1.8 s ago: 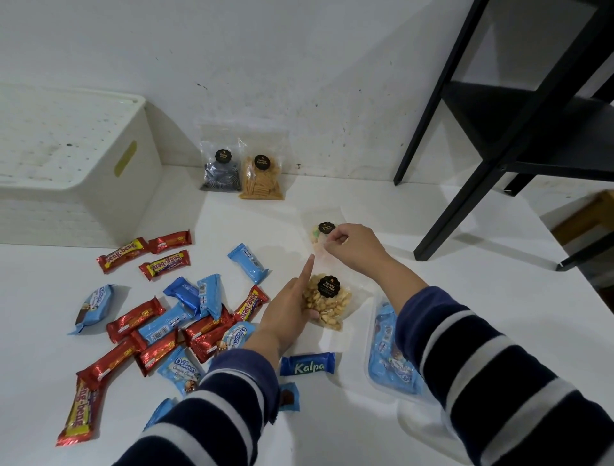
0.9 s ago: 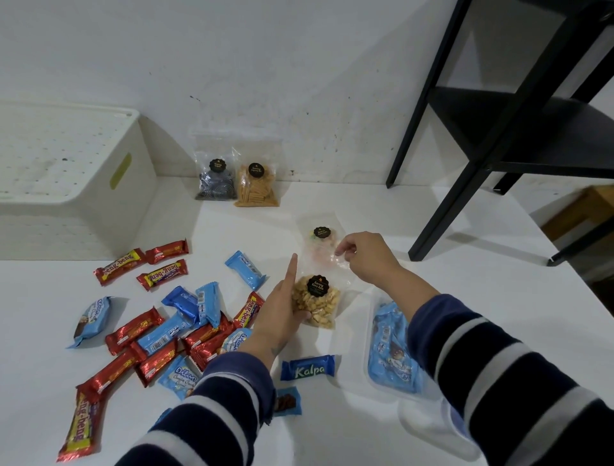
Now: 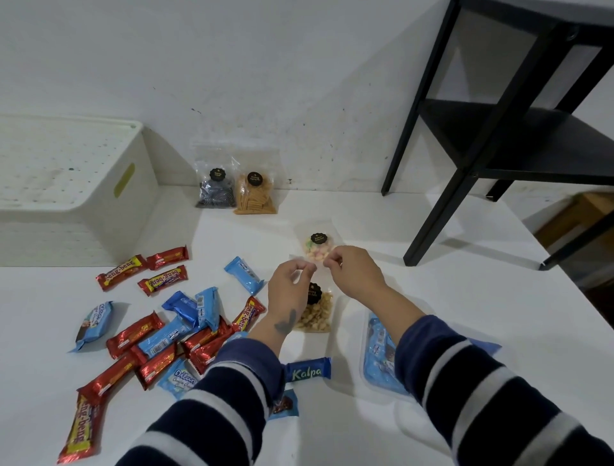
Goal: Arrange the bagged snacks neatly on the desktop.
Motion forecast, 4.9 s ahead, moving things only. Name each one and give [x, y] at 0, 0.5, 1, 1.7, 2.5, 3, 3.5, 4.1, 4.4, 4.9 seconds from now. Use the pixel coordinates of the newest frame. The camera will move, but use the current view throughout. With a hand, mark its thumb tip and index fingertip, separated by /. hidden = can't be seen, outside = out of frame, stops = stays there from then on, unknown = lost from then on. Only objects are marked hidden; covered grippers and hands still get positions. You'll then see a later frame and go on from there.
clear bag of nuts: [315, 306] [304, 302] [316, 261] [289, 187] [292, 195] stops
clear bag of pastel marshmallows: [319, 247] [319, 247] [319, 247] [319, 247] [316, 266] [303, 279] [304, 287] stops
left hand: [313, 263]/[316, 269] [295, 256]/[300, 261] [287, 246]/[289, 236] [300, 257]/[287, 235] [297, 248]/[286, 243] [324, 303]/[277, 256] [325, 312]/[277, 264] stops
right hand: [328, 259]/[325, 268] [319, 296]/[315, 273] [336, 262]/[328, 215] [304, 191]/[301, 162] [331, 237]/[325, 227] [329, 253]/[326, 254] [338, 250]/[332, 254] [323, 249]/[320, 253] [313, 249]/[314, 250] [312, 247]/[307, 249]

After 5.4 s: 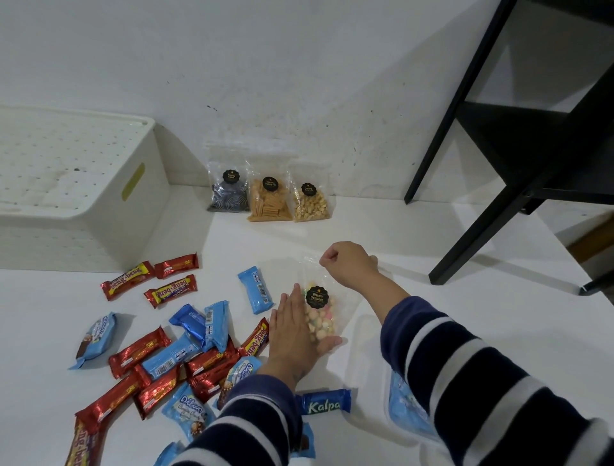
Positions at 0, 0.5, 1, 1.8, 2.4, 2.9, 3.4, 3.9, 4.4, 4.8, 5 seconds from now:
clear bag of pastel marshmallows: [320, 309] [320, 309] [320, 309] [320, 309] [321, 309] [325, 314] [329, 314] [329, 307] [351, 211] [343, 206] [343, 205]
left hand: [343, 333]/[294, 282] [343, 334]/[295, 282] [343, 334]/[296, 282] [344, 334]/[295, 281] [344, 334]/[295, 282] [329, 260]/[327, 268] [333, 267]/[332, 270] [330, 303]/[313, 270] [347, 325]/[311, 263] stops
right hand: [328, 258]/[323, 262] [325, 259]/[320, 262] [318, 256]/[314, 261] [344, 267]/[335, 269] [354, 271]/[346, 266] [353, 272]/[339, 270] [351, 267]/[345, 272] [337, 301]/[335, 271] [368, 214]/[361, 178] [348, 199]/[354, 170] [351, 198]/[355, 175]

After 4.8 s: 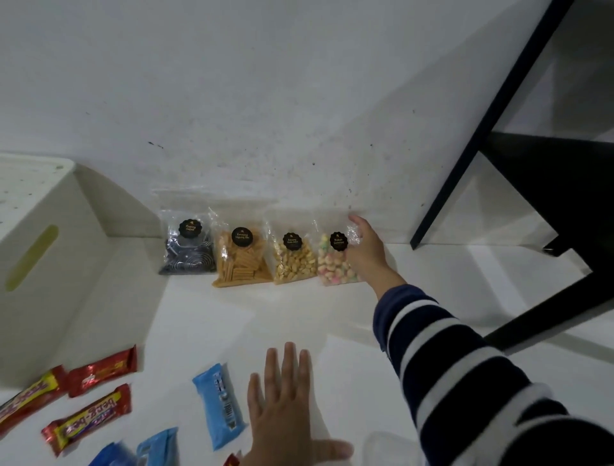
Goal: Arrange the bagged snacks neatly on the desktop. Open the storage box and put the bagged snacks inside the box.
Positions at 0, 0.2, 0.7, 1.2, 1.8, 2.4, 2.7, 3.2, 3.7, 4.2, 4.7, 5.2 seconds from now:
white perforated box lid: [23, 187] [23, 187] [23, 187] [23, 187] [23, 187] [23, 187] [42, 244] [15, 216] outside outside outside outside
left hand: [352, 444]/[298, 346] [353, 445]/[301, 346] outside/[280, 441] unknown
right hand: [344, 252]/[349, 214] [348, 254]/[352, 223] outside/[322, 433] outside unknown

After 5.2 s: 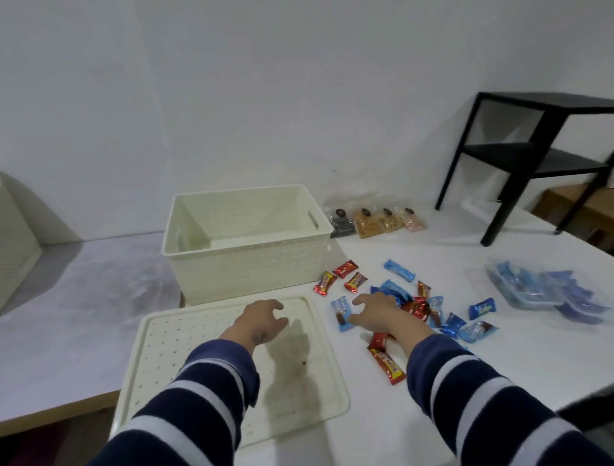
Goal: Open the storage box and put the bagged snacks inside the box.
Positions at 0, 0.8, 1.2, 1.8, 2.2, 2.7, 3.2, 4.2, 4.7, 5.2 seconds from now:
clear bag of dark snacks: [341, 222] [341, 222] [343, 223] [341, 184] [283, 175] [218, 228] [214, 235] stops
clear bag of orange crackers: [366, 222] [366, 222] [365, 224] [375, 179] [328, 164] [255, 216] [239, 234] [247, 230] stops
left hand: [286, 317]/[281, 304] [353, 232]/[343, 218] [341, 226]/[332, 210] [334, 189]/[326, 167] [274, 181]/[264, 154] [205, 230]/[202, 207] [216, 247]/[196, 218] [359, 199]/[356, 194] [392, 220]/[384, 215] [389, 223]/[375, 209]
right hand: [348, 315]/[354, 300] [383, 222]/[377, 213] [370, 221]/[367, 210] [380, 179]/[383, 165] [335, 163]/[337, 146] [262, 213]/[264, 199] [242, 235]/[246, 220] [378, 198]/[374, 193] [426, 215]/[422, 212] [420, 220]/[413, 212]

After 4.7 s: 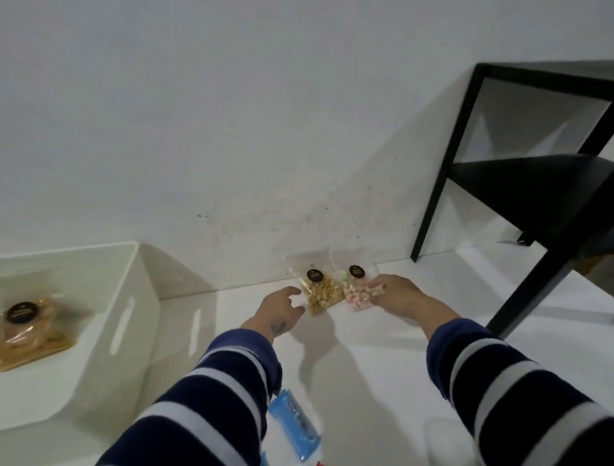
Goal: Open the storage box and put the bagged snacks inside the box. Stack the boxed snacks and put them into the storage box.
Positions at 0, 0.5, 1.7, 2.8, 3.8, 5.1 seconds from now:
clear bag of nuts: [320, 287] [321, 290] [41, 303] [64, 334] [69, 316] [69, 316]
clear bag of pastel marshmallows: [361, 287] [359, 292] [94, 277] [98, 314] [107, 300] [107, 300]
clear tub of light blue snacks: [508, 448] [508, 448] [508, 448] [508, 448] [508, 448] outside
left hand: [303, 306]/[298, 290] [318, 293]/[300, 266] outside [15, 316]/[31, 285] outside [524, 465]/[484, 432]
right hand: [368, 296]/[367, 286] [374, 287]/[367, 270] [82, 268]/[78, 231] [53, 308]/[64, 282] outside outside

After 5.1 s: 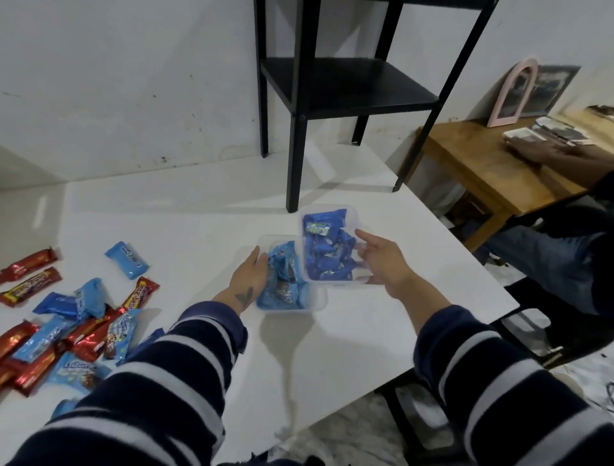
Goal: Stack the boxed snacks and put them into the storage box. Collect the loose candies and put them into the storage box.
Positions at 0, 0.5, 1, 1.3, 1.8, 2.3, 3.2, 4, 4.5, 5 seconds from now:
clear tub of light blue snacks: [283, 277] [284, 304] [284, 310] [223, 311] outside outside outside hidden hidden hidden
clear tub of dark blue snacks: [329, 246] [289, 266] [280, 266] [214, 258] outside outside outside outside outside outside
left hand: [263, 251]/[257, 245] [270, 250]/[251, 236] [259, 258]/[240, 239] [186, 252]/[158, 228] outside outside outside outside outside outside
right hand: [362, 253]/[355, 232] [316, 264]/[317, 239] [299, 262]/[308, 231] [235, 249]/[243, 210] outside outside outside outside outside outside/[13, 286]

